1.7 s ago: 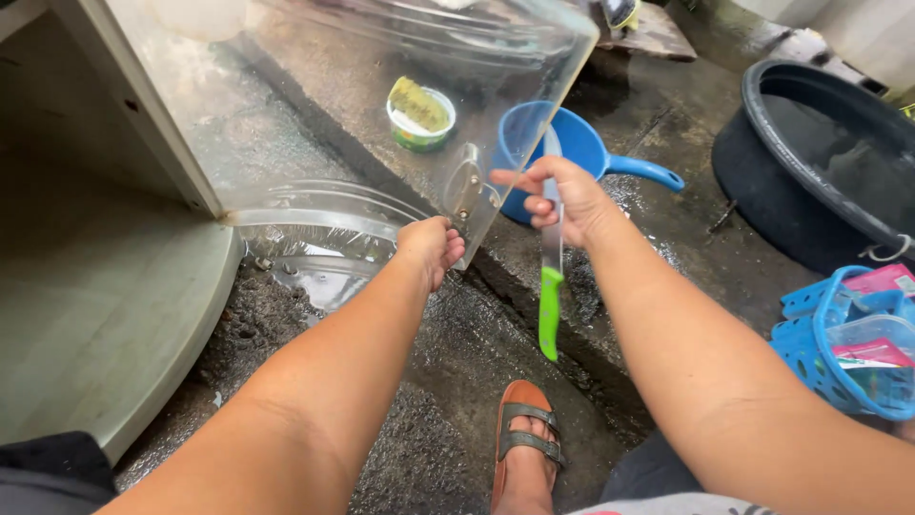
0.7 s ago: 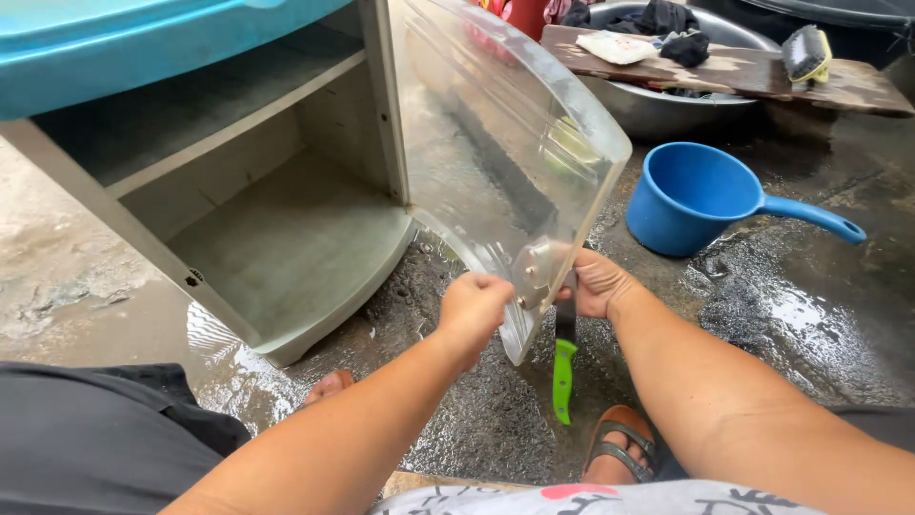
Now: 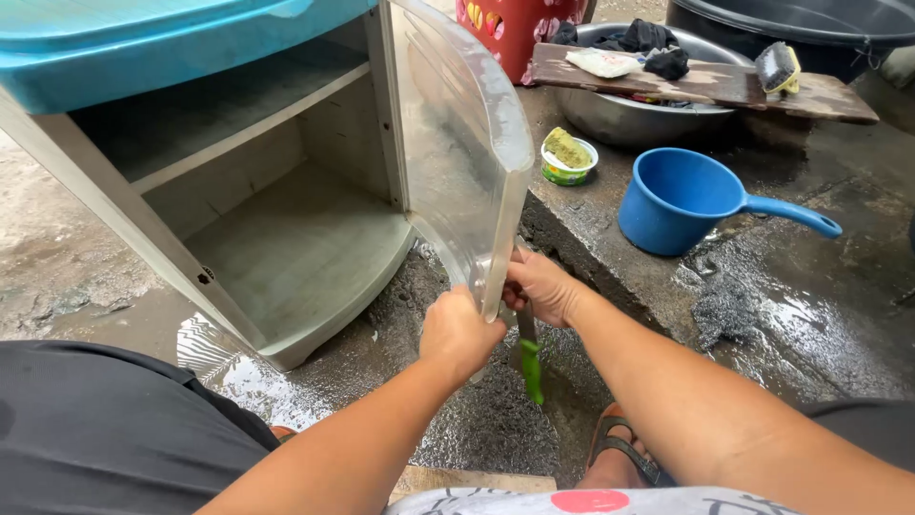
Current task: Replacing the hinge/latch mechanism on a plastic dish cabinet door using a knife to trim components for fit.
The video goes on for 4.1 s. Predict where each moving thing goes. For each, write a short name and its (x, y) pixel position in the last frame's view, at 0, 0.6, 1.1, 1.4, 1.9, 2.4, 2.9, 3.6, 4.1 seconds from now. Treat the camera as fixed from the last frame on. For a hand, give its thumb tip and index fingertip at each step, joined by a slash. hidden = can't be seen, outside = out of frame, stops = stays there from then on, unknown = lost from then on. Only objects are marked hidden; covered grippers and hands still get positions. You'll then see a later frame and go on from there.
green-handled knife: (528, 339) (418, 357) (369, 338) (359, 339) (372, 343) (473, 352) (522, 347) (538, 344) (521, 349)
clear plastic cabinet door: (460, 157) (398, 182) (335, 183) (322, 185) (350, 190) (476, 175) (528, 178) (546, 190) (534, 193)
small grey-white door latch handle: (483, 276) (398, 279) (320, 269) (304, 267) (335, 270) (487, 269) (538, 269) (552, 276) (540, 277)
left hand: (498, 327)/(472, 311) (392, 316)/(379, 294) (310, 313)/(307, 293) (294, 311)/(290, 289) (323, 305)/(309, 275) (456, 296)/(463, 280) (516, 273)/(516, 270) (508, 308)/(502, 310) (506, 306)/(512, 310)
right hand: (487, 263)/(489, 268) (415, 264)/(411, 270) (321, 270)/(332, 268) (306, 273)/(319, 268) (343, 269)/(349, 264) (504, 249)/(491, 254) (530, 242)/(529, 253) (560, 236)/(555, 238) (554, 248)/(532, 259)

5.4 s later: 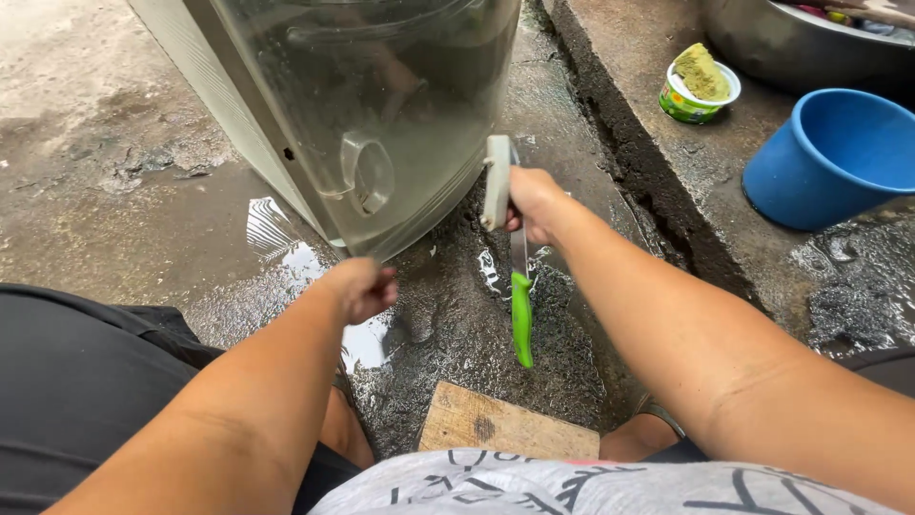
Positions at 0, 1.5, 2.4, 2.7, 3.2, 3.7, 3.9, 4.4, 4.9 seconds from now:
green-handled knife: (519, 267) (876, 284) hidden hidden hidden hidden hidden hidden hidden
small grey-white door latch handle: (496, 182) (717, 179) (566, 73) (542, 73) (552, 70) (549, 62) (554, 65) stops
left hand: (384, 270)/(384, 269) (720, 169)/(723, 188) (550, 61)/(561, 82) (529, 62)/(543, 73) (534, 61)/(549, 71) (564, 63)/(570, 74) (566, 62)/(572, 72) (568, 69)/(570, 80) (571, 72)/(572, 83)
right hand: (497, 170)/(491, 190) (870, 129)/(806, 176) (614, 98)/(592, 64) (571, 88)/(565, 63) (578, 85)/(572, 58) (605, 79)/(611, 79) (607, 81)/(615, 87) (609, 87)/(608, 95) (609, 89)/(616, 96)

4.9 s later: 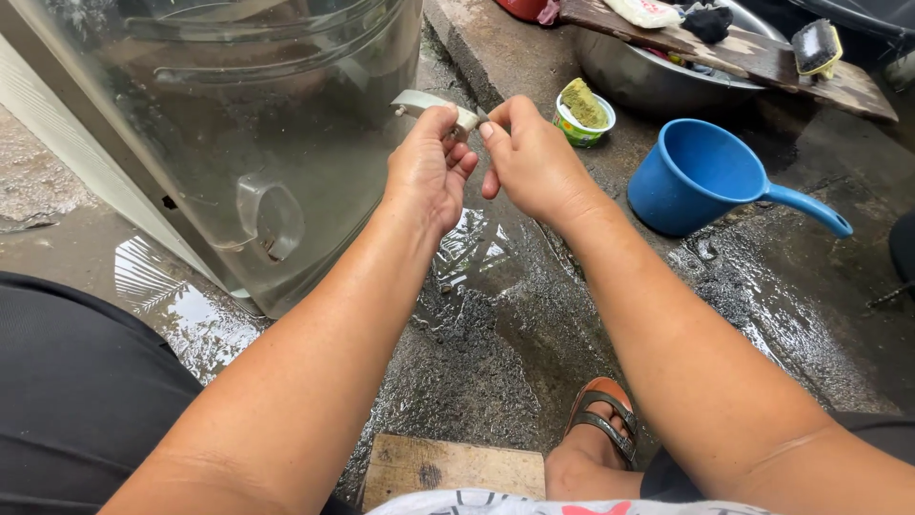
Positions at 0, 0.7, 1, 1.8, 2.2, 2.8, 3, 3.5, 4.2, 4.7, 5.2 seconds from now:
green-handled knife: hidden (577, 262) (573, 265) hidden hidden (704, 286) (707, 291) (711, 284) (693, 262) (709, 276) (690, 249)
small grey-white door latch handle: (433, 104) (438, 109) (447, 116) (450, 133) (442, 134) (443, 127) (444, 120) (447, 122) (450, 120) (463, 125) (466, 134)
left hand: (448, 107)/(450, 117) (450, 112)/(455, 119) (446, 113)/(458, 125) (451, 127)/(458, 138) (449, 134)/(454, 142) (455, 133)/(457, 143) (457, 128)/(458, 139) (462, 133)/(461, 142) (463, 138)/(462, 146) (467, 141)/(468, 150) (463, 142)/(467, 157)
right hand: (483, 127)/(490, 132) (490, 130)/(479, 132) (486, 128)/(480, 129) (488, 145)/(490, 154) (481, 156)/(478, 160) (484, 161)/(477, 159) (479, 163)/(467, 153) (488, 163)/(475, 153) (480, 172)/(468, 166) (491, 170)/(482, 178) (484, 183)/(483, 189)

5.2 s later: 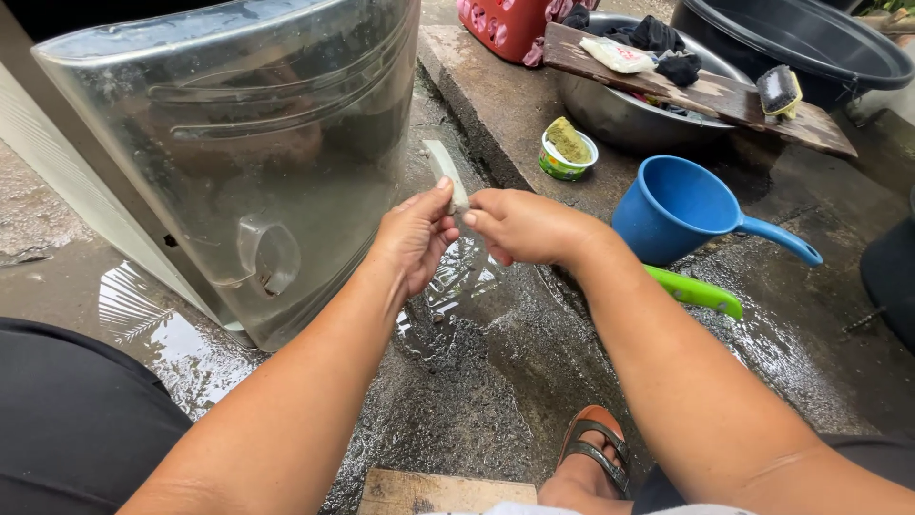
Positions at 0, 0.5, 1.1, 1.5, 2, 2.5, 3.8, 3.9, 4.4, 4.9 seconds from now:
green-handled knife: (659, 279) (662, 257) (596, 233) (602, 231) (599, 235) (603, 231) (617, 271) (608, 261) (613, 261) (617, 259)
small grey-white door latch handle: (449, 173) (447, 218) (436, 222) (441, 221) (442, 218) stops
left hand: (446, 181)/(450, 194) (445, 203)/(433, 228) (433, 195)/(432, 224) (438, 204)/(433, 225) (440, 202)/(431, 222) (441, 199)/(435, 219) (435, 197)/(436, 212) stops
right hand: (466, 219)/(465, 224) (470, 214)/(476, 215) (448, 217)/(456, 211) (453, 222)/(461, 214) (453, 224)/(460, 215) (459, 221)/(463, 212) (457, 227)/(454, 229) stops

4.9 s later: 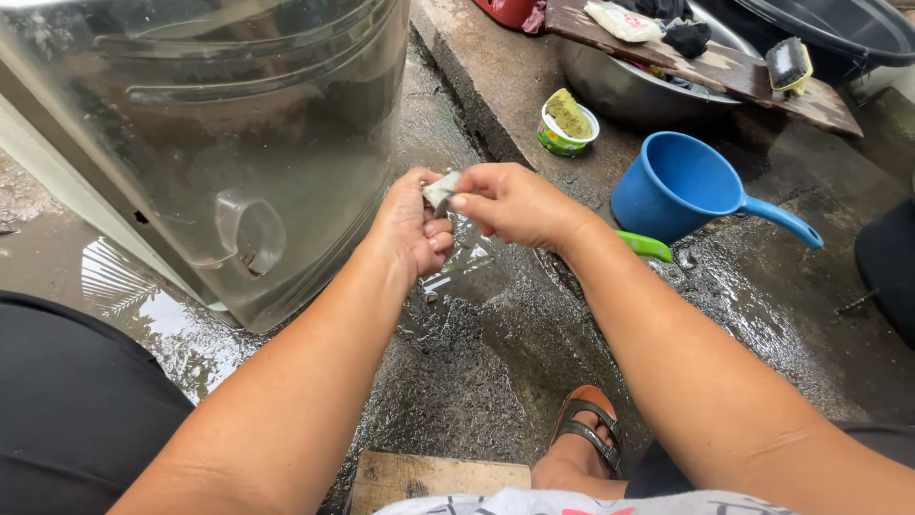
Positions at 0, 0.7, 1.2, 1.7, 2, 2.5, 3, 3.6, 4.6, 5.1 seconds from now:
green-handled knife: (626, 240) (559, 272) (557, 258) (602, 194) (593, 194) (564, 234) (535, 274) (571, 243) (543, 286) (569, 272)
small grey-white door latch handle: (440, 189) (437, 171) (442, 172) (433, 179) (428, 190) (436, 178) (418, 133) (423, 130) (463, 158) (438, 176)
left hand: (441, 175)/(442, 187) (427, 156)/(430, 180) (431, 143)/(448, 179) (419, 151)/(436, 184) (420, 165)/(433, 192) (427, 146)/(447, 184) (394, 113)/(409, 158) (392, 104)/(434, 150) (465, 137)/(474, 170) (436, 142)/(442, 170)
right hand: (452, 206)/(451, 208) (460, 187)/(462, 201) (463, 181)/(462, 178) (457, 180)/(462, 180) (453, 206)/(457, 209) (470, 171)/(488, 176) (467, 174)/(468, 175) (475, 161)/(468, 160) (502, 166)/(503, 192) (502, 173)/(497, 196)

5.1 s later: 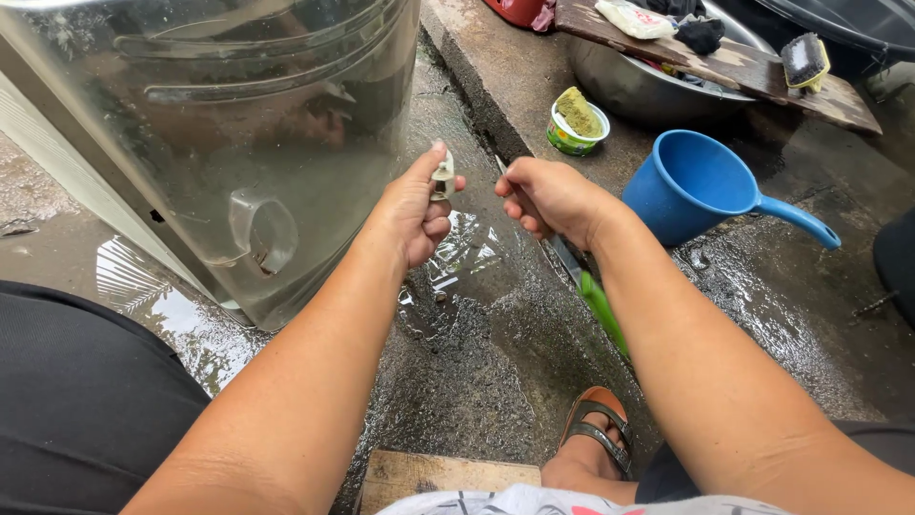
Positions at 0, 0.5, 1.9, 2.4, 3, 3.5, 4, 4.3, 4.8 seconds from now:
green-handled knife: (576, 272) (604, 162) (605, 188) (604, 200) (604, 195) (596, 224) (617, 206) (604, 225) (606, 223)
small grey-white door latch handle: (443, 176) (433, 182) (421, 191) (404, 184) (415, 173) stops
left hand: (442, 142)/(447, 170) (425, 156)/(449, 180) (410, 167)/(428, 187) (379, 163)/(411, 179) (390, 146)/(420, 166) (382, 159)/(418, 175) (396, 146)/(424, 168) (394, 150)/(424, 169) (396, 156)/(420, 172)
right hand: (508, 173)/(502, 196) (470, 191)/(465, 190) (453, 210)/(458, 217) (439, 216)/(447, 219) (451, 200)/(456, 203) (444, 222)/(442, 221) (454, 203)/(463, 208) (443, 218)/(448, 218) (448, 209)/(459, 217)

